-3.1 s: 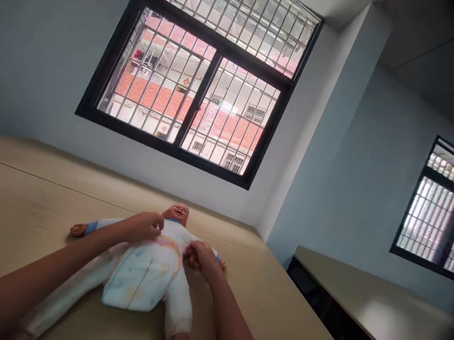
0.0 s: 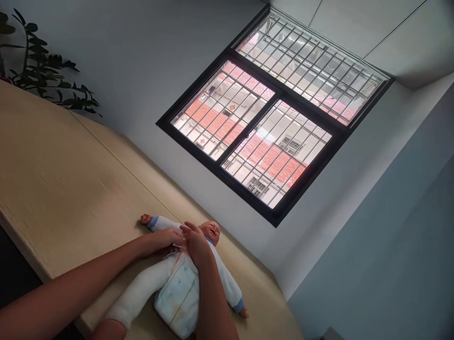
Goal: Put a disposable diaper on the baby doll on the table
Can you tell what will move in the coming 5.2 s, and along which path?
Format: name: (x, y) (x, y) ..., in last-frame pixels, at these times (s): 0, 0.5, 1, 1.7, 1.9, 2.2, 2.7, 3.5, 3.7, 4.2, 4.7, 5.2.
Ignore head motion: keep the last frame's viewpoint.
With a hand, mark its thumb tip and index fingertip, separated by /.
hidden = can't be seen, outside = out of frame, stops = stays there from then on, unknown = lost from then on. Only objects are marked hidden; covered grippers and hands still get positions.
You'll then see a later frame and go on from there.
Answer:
right hand: (184, 232)/(183, 224) (200, 218)/(187, 224) (222, 264)/(220, 273) (216, 280)/(213, 285) (216, 281)/(213, 285) (220, 277)/(217, 284) (214, 283)/(207, 278) stops

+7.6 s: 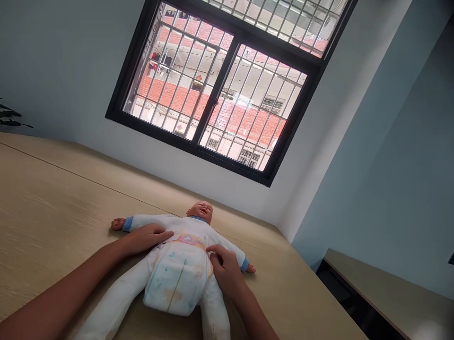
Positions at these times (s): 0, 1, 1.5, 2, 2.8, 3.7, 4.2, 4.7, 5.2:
white patterned disposable diaper: (179, 275) (174, 275) (172, 274) (174, 273) (179, 274) (184, 258) (182, 260) (180, 263) (179, 264)
right hand: (212, 254)/(204, 254) (212, 257)/(203, 252) (212, 258)/(204, 253) (221, 253)/(216, 254) (210, 263)/(212, 266) (206, 247)/(211, 245) (212, 245)/(205, 242) (212, 247)/(213, 249) (198, 278)/(211, 266)

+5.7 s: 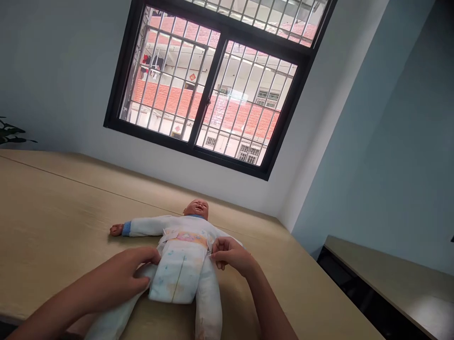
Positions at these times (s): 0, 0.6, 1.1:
left hand: (149, 270)/(159, 265) (177, 234)/(173, 245) (173, 235)/(170, 246)
right hand: (209, 256)/(215, 254) (210, 243)/(212, 251) (210, 239)/(212, 242)

